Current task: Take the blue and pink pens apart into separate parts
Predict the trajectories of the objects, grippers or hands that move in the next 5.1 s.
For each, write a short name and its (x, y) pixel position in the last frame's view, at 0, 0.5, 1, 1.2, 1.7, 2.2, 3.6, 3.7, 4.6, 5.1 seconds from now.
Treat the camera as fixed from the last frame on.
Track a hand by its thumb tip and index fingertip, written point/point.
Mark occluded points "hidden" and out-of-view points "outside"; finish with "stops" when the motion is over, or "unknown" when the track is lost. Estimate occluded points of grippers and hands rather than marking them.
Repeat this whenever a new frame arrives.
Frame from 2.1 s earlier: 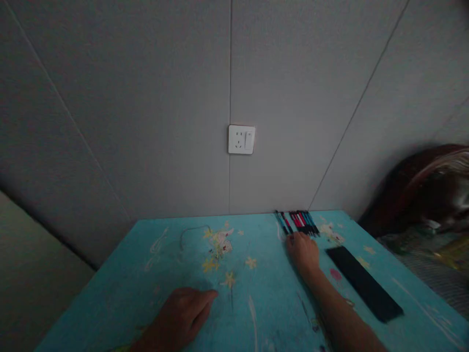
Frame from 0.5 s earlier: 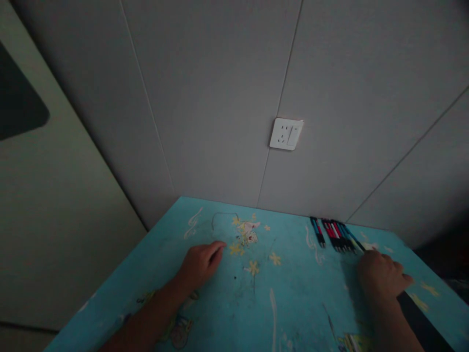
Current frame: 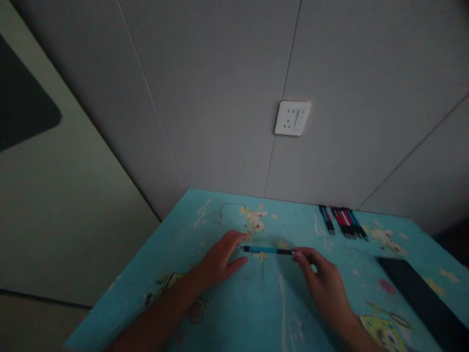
blue pen (barrel): (265, 250) (261, 267) (260, 259) (260, 258) (260, 254) (256, 246) (266, 271) (264, 274) (264, 271) (258, 267)
left hand: (244, 258)/(248, 238) (246, 264)/(250, 266) (246, 251)/(248, 259) (246, 252)/(249, 253) (249, 254)/(252, 252) (243, 244)/(246, 244) (252, 269)/(244, 286) (252, 266)/(241, 287) (251, 267)/(240, 280) (251, 264)/(238, 275)
right hand: (300, 256)/(295, 255) (286, 266)/(286, 278) (284, 271)/(278, 257) (285, 266)/(279, 267) (286, 261)/(284, 253) (295, 255)/(292, 250) (280, 277)/(281, 281) (279, 281)/(279, 278) (279, 280)/(274, 270) (275, 285)/(273, 262)

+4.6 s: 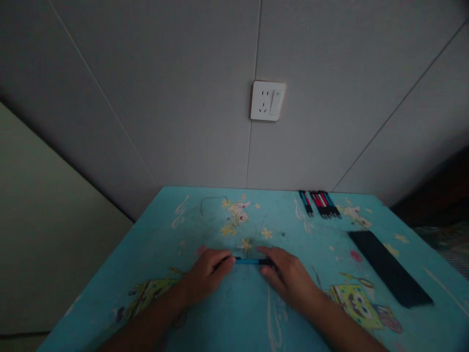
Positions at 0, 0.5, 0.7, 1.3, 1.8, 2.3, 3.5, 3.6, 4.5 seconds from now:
blue pen (barrel): (248, 261) (242, 258) (243, 264) (234, 245) (233, 235) (244, 248) (212, 220) (213, 221) (211, 218)
black pen grip section: hidden hidden hidden (274, 257) (280, 249) (270, 264) (278, 245) (272, 243) (264, 240)
white ink refill: hidden hidden hidden (258, 248) (261, 239) (251, 254) (224, 230) (226, 231) (228, 230)
left hand: (235, 260)/(224, 274) (234, 257)/(221, 271) (236, 263)/(222, 275) (227, 247)/(224, 259) (225, 244)/(229, 239) (235, 254)/(239, 248) (212, 229)/(211, 235) stops
right hand: (263, 268)/(258, 259) (260, 273)/(256, 251) (260, 271)/(257, 259) (267, 257)/(264, 256) (273, 250)/(265, 246) (261, 262)/(252, 256) (277, 247)/(271, 242) (273, 247)/(266, 237) (272, 251)/(270, 251)

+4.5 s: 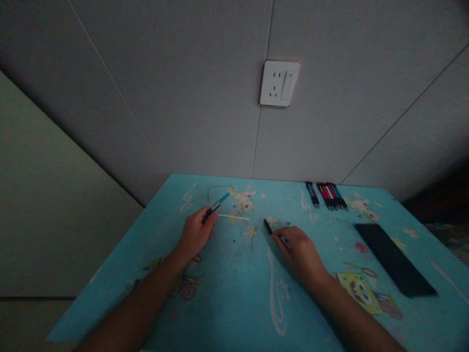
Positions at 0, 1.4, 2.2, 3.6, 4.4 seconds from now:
blue pen (barrel): (217, 205) (203, 197) (182, 189) (247, 248) (250, 258)
black pen grip section: (268, 228) (266, 216) (268, 222) stops
white ink refill: (234, 217) (223, 203) (207, 191) (237, 232) (237, 235)
left hand: (217, 214)/(216, 220) (205, 205)/(205, 214) (186, 197)/(189, 205) (237, 248)/(242, 245) (246, 259)/(249, 251)
right hand: (276, 239)/(274, 238) (270, 219)/(269, 218) (241, 197)/(238, 194) (244, 254)/(238, 239) (245, 263)/(237, 247)

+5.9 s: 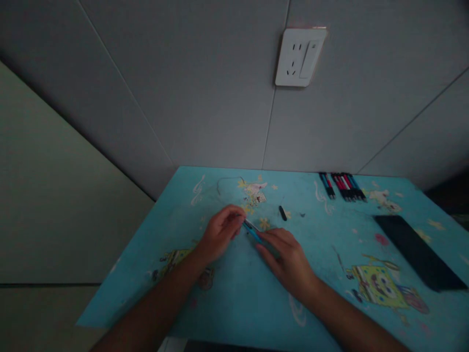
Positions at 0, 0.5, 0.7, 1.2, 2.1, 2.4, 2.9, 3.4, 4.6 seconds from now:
blue pen (barrel): (251, 230) (225, 214) (226, 214) (227, 214) (212, 202) (216, 200) (218, 200) (218, 205) (230, 214)
white ink refill: (258, 231) (255, 227) (256, 228) (254, 228) (258, 231) (258, 231) (258, 231) (258, 231) (251, 224)
left hand: (242, 218)/(244, 217) (224, 200)/(224, 200) (225, 201)/(225, 200) (228, 209)/(224, 206) (210, 194)/(212, 195) (210, 197)/(213, 196) (210, 196)/(213, 195) (210, 192)/(212, 196) (227, 202)/(228, 207)
right hand: (262, 247)/(257, 234) (267, 237)/(263, 234) (268, 238)/(264, 235) (268, 238)/(264, 237) (263, 212)/(261, 210) (262, 211)/(263, 213) (261, 210)/(257, 204) (270, 192)/(263, 190) (261, 229)/(257, 225)

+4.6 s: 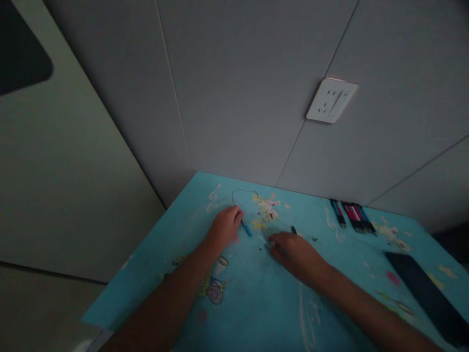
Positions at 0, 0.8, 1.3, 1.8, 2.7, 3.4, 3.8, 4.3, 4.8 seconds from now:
blue pen (barrel): (338, 213) (338, 213) (338, 213) (337, 210) (338, 208) (282, 258) (281, 249) (283, 259) (280, 252)
white ink refill: (264, 241) (256, 226) stops
left hand: (243, 215)/(243, 219) (247, 224)/(251, 223) (258, 235)/(262, 230) (257, 235)/(266, 227) (259, 235)/(269, 224) (263, 262)/(264, 257) (263, 251)/(264, 244) (266, 253)/(260, 266) (263, 253)/(262, 253)
right hand: (274, 248)/(269, 243) (273, 214)/(272, 213) (282, 222)/(281, 223) (341, 224)/(348, 226) (347, 222)/(347, 226) (308, 253)/(309, 272) (306, 257)/(300, 259) (313, 269)/(305, 264) (303, 262)/(295, 250)

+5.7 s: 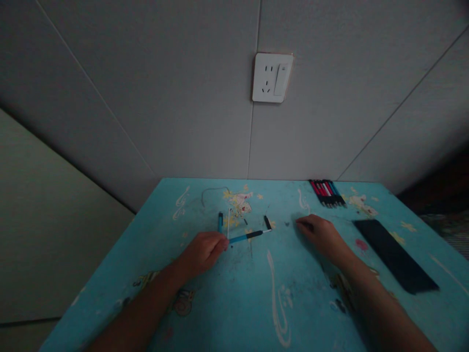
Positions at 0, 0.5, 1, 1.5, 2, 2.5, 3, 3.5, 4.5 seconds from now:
blue pen (barrel): (243, 237) (248, 249) (247, 255) (246, 255) (247, 253) (242, 251) (209, 223) (214, 232) (257, 269)
black pen grip with white refill: hidden hidden hidden hidden hidden (269, 253) (274, 244) (270, 249) (259, 258)
left hand: (225, 242)/(224, 252) (232, 252)/(232, 248) (231, 255)/(223, 261) (232, 257)/(224, 257) (232, 255)/(226, 256) (233, 258)/(227, 256) (205, 223)/(208, 218) (210, 233)/(215, 228) (249, 272)/(258, 265)
right hand: (299, 225)/(295, 225) (284, 241)/(275, 232) (265, 262)/(261, 255) (266, 259)/(261, 254) (269, 254)/(259, 247) (265, 260)/(259, 254) (276, 246)/(273, 251) (270, 257)/(267, 254) (258, 268)/(251, 260)

